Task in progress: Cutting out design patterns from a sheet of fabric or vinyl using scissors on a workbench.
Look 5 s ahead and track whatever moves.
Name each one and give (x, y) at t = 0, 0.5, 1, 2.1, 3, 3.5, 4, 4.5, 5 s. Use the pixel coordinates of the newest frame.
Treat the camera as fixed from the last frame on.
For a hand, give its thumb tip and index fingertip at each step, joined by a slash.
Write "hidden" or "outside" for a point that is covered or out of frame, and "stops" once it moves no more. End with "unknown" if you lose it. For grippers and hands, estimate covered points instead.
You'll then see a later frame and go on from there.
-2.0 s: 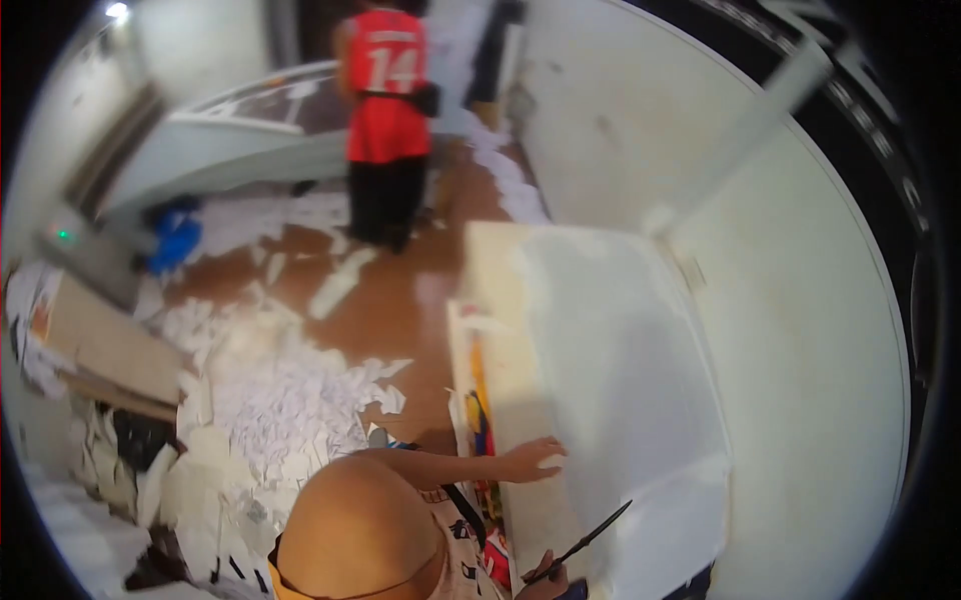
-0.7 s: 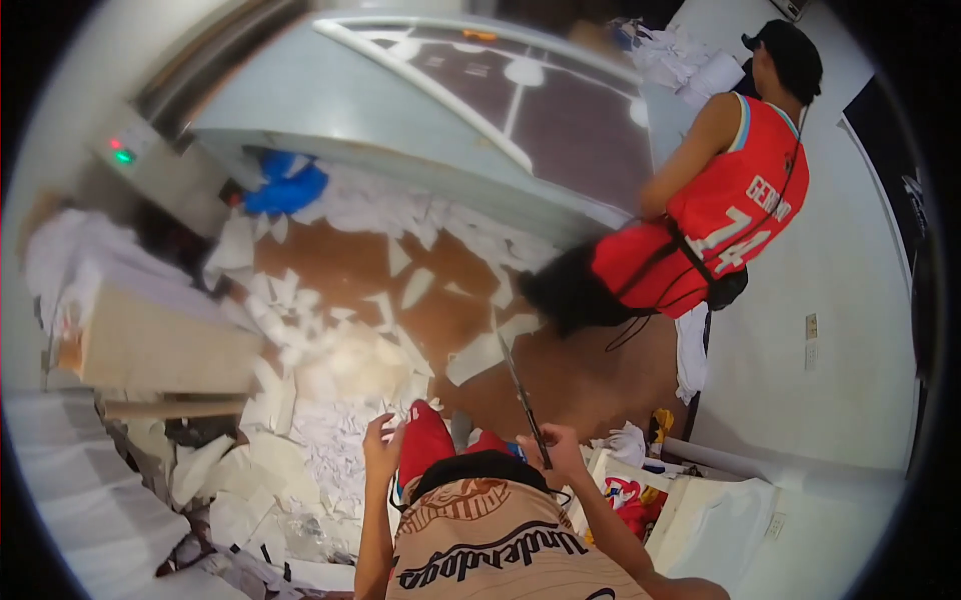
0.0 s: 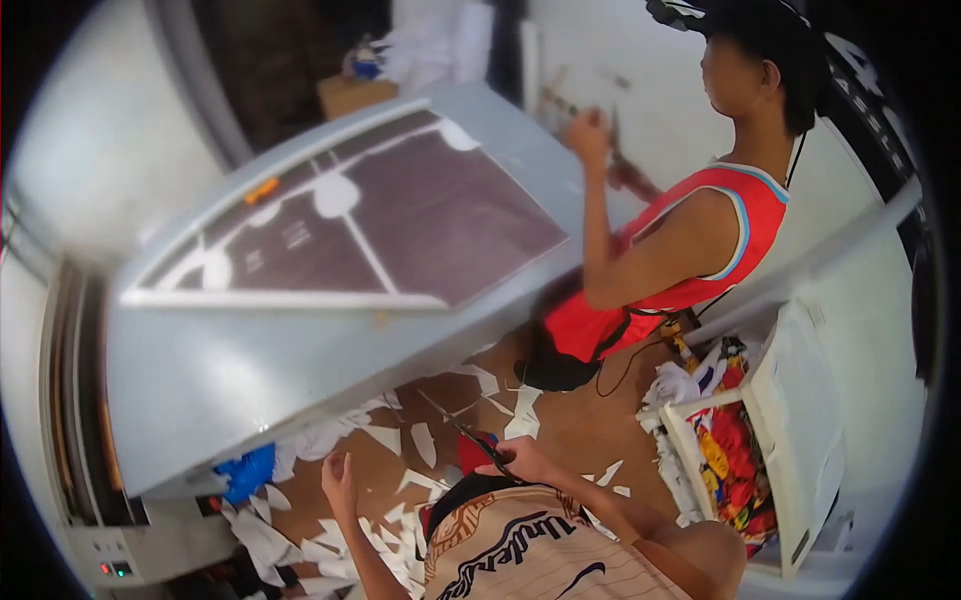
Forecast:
large black scissors: (471, 436) (379, 336) (357, 295) (305, 317) (317, 352) (313, 357) (310, 347) (296, 350) (296, 353)
printed jersey pattern sheet: (368, 225) (368, 225) (368, 225) (330, 246) (323, 263) (312, 260) (306, 265) stops
left hand: (348, 460)/(337, 456) (303, 322)/(293, 316) (302, 304)/(295, 279) (281, 345)/(281, 328) (269, 396)/(267, 381) (255, 404)/(251, 388) (248, 407)/(242, 396) (240, 409)/(230, 402) (229, 415)/(220, 406)
right hand: (482, 471)/(507, 468) (380, 364)/(409, 369) (343, 322)/(368, 331) (290, 338)/(311, 349) (301, 361)/(318, 379) (300, 365)/(317, 384) (295, 362)/(315, 382) (283, 368)/(302, 387) (283, 372)/(304, 390)

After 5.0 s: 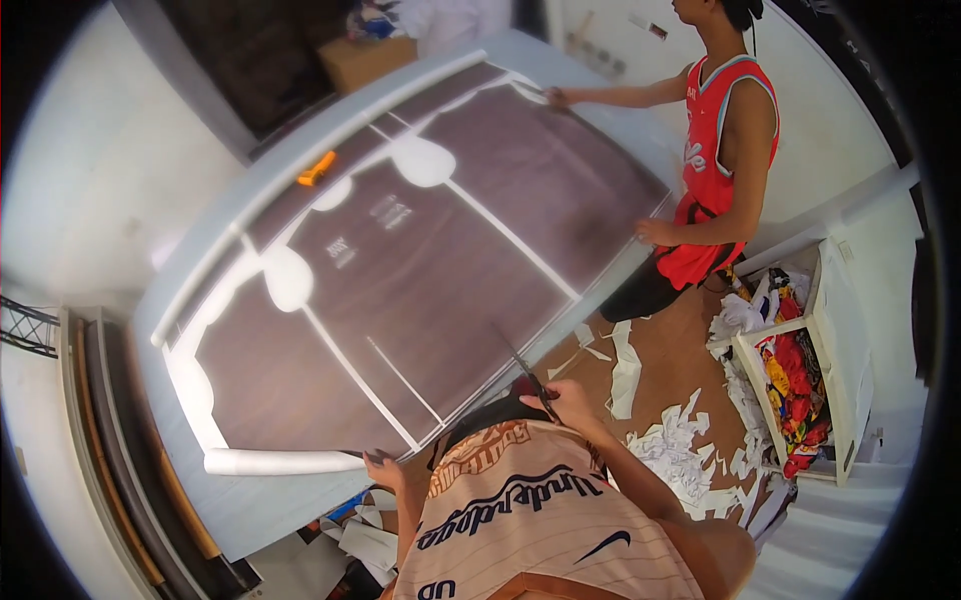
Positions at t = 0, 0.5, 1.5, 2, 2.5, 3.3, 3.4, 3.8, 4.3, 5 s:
large black scissors: (527, 372) (556, 373) (588, 309) (591, 304) (589, 306) (565, 276) (562, 275) (549, 264) (529, 240) (497, 209)
printed jersey pattern sheet: (420, 262) (426, 265) (466, 239) (471, 247) (471, 251) (467, 239) (466, 240) (462, 237) (456, 236) (448, 230)
left hand: (383, 455)/(365, 449) (412, 449)/(416, 442) (552, 300)/(546, 299) (560, 296)/(556, 295) stops
right hand: (526, 398)/(546, 408) (552, 395)/(569, 406) (597, 323)/(608, 331) (598, 318)/(612, 322) (595, 322)/(607, 325) (575, 291)/(582, 297) (572, 289)/(579, 296) (555, 277)/(565, 283) (531, 253)/(545, 258) (494, 219)/(510, 226)

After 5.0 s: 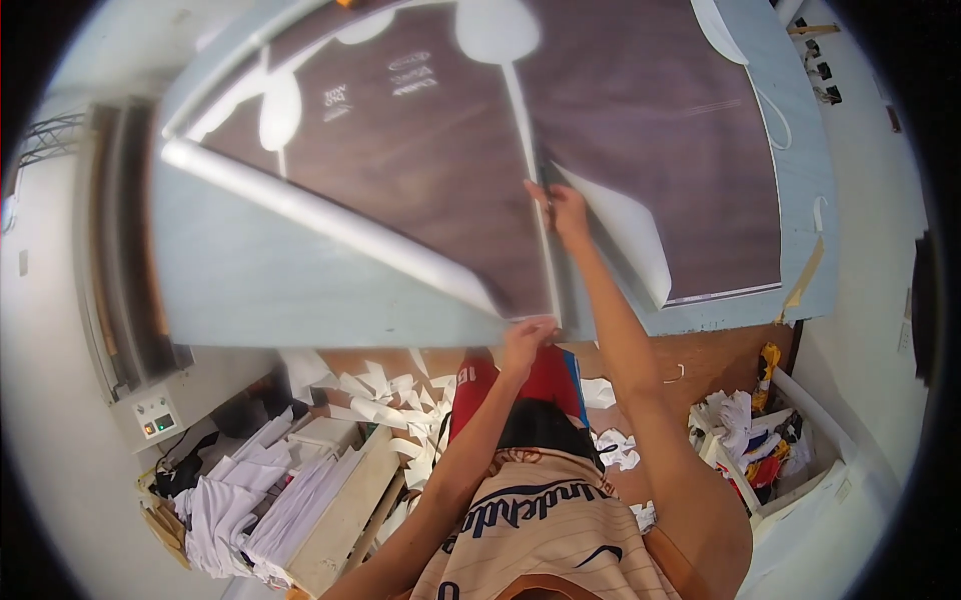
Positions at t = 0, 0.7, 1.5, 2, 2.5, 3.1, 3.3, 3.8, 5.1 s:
large black scissors: (544, 172) (528, 101) (580, 263) (552, 382) (550, 363) (550, 366) (550, 367) (550, 363) (531, 260)
printed jersey pattern sheet: (466, 157) (462, 142) (465, 169) (476, 197) (477, 218) (485, 225) (486, 229) (486, 226) (463, 200)
left hand: (549, 325)/(552, 319) (553, 330)/(556, 323) (524, 324)/(527, 315) (530, 326)/(534, 320) stops
right hand: (528, 186)/(546, 207) (513, 111)/(536, 135) (569, 293)/(581, 309) (544, 402)/(551, 414) (548, 394)/(543, 398) (550, 393)/(544, 400) (546, 394)/(545, 403) (539, 387)/(545, 397) (518, 278)/(532, 292)

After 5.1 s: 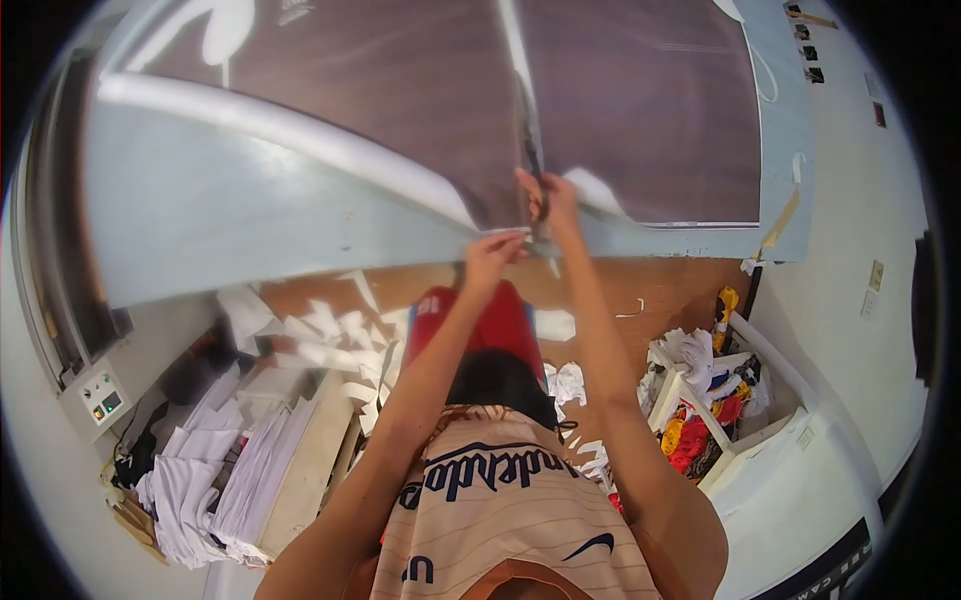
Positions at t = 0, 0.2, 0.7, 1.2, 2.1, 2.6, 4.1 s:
large black scissors: (533, 154) (528, 131) (516, 70) (505, 15) outside outside outside
printed jersey pattern sheet: (451, 90) (451, 80) (440, 59) (438, 51) (447, 34) (449, 37) (441, 43)
right hand: (518, 173)/(531, 192) (515, 150)/(530, 171) (513, 95)/(519, 111) (489, 27)/(510, 50) outside outside outside

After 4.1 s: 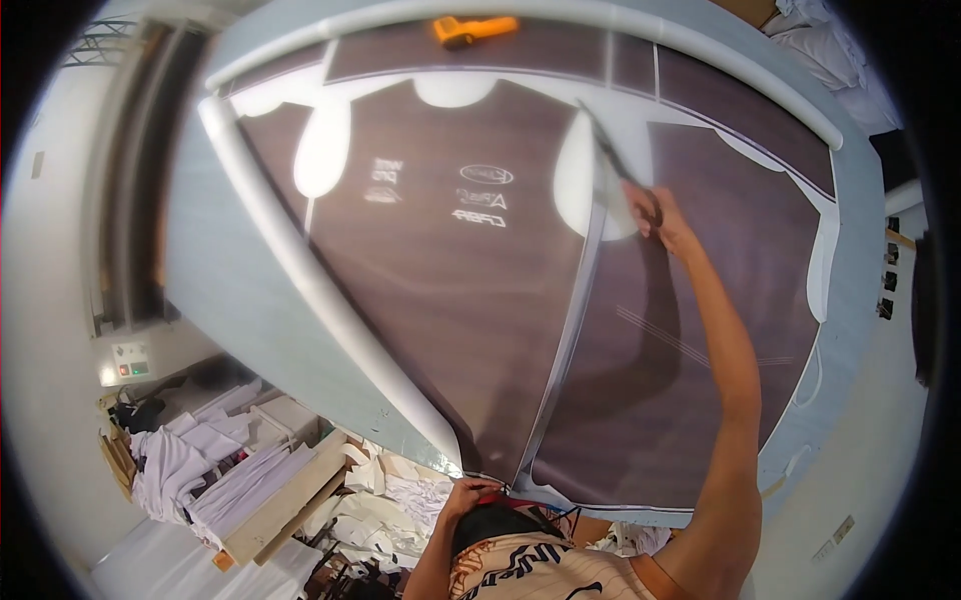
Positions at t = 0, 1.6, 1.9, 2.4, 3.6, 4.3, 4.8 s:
large black scissors: (616, 162) (596, 109) (575, 93) (549, 74) (461, 49) (400, 49) (353, 70)
printed jersey pattern sheet: (510, 277) (504, 267) (501, 266) (504, 267) (503, 260) (499, 251) (493, 254)
left hand: (493, 489)/(499, 484) (492, 489)/(498, 484) (492, 488)/(497, 483) (493, 493)/(498, 487) (509, 488)/(512, 482) (511, 491)/(519, 487) (512, 491)/(528, 486)
right hand: (630, 182)/(640, 207) (606, 112)/(634, 127) (588, 91)/(592, 105) (567, 77)/(581, 84) (471, 52)/(499, 51) (414, 48)/(441, 38) (376, 75)/(402, 57)

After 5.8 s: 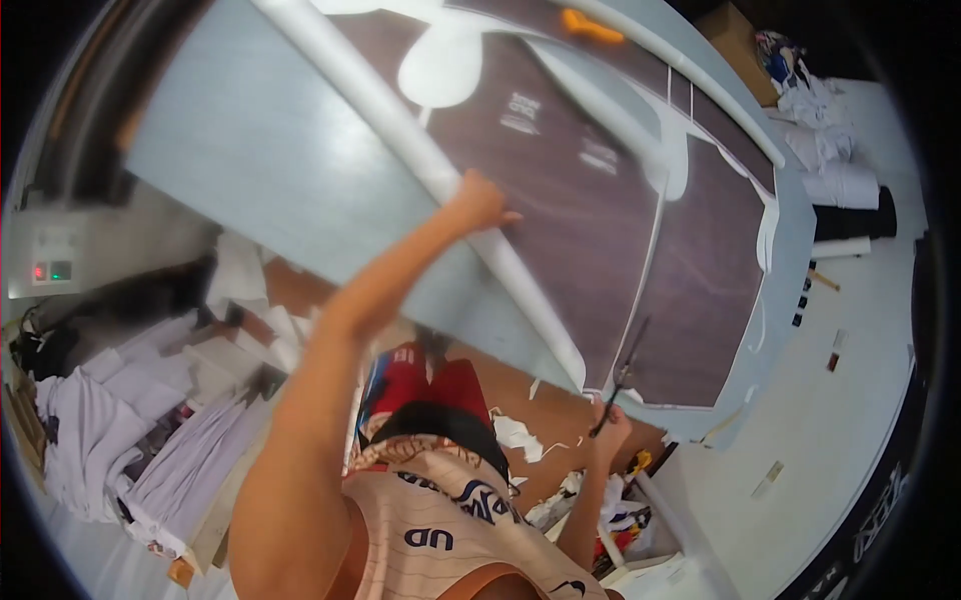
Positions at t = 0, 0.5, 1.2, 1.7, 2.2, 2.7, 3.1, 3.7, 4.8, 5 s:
large black scissors: (620, 379) (461, 444) (346, 413) (334, 403) (338, 401) (335, 397) (337, 385) (339, 386) (475, 323) (510, 416)
printed jersey pattern sheet: (578, 217) (487, 240) (447, 280) (436, 289) (433, 287) (431, 279) (433, 264) (447, 259) (436, 229) (447, 230)
left hand: (515, 226)/(484, 216) (347, 293)/(312, 266) (338, 357)/(340, 358) (336, 361)/(339, 362) (336, 359)/(337, 361) (333, 357)/(336, 358) (333, 360)/(337, 361) (336, 363)/(339, 364) (336, 371)/(341, 370) (336, 363)/(343, 363)
right hand: (600, 398)/(598, 409) (437, 452)/(442, 461) (336, 437)/(340, 449) (323, 420)/(325, 429) (325, 417)/(329, 425) (320, 410)/(326, 420) (321, 393)/(329, 405) (323, 392)/(331, 403) (445, 320)/(457, 334) (478, 393)/(482, 408)

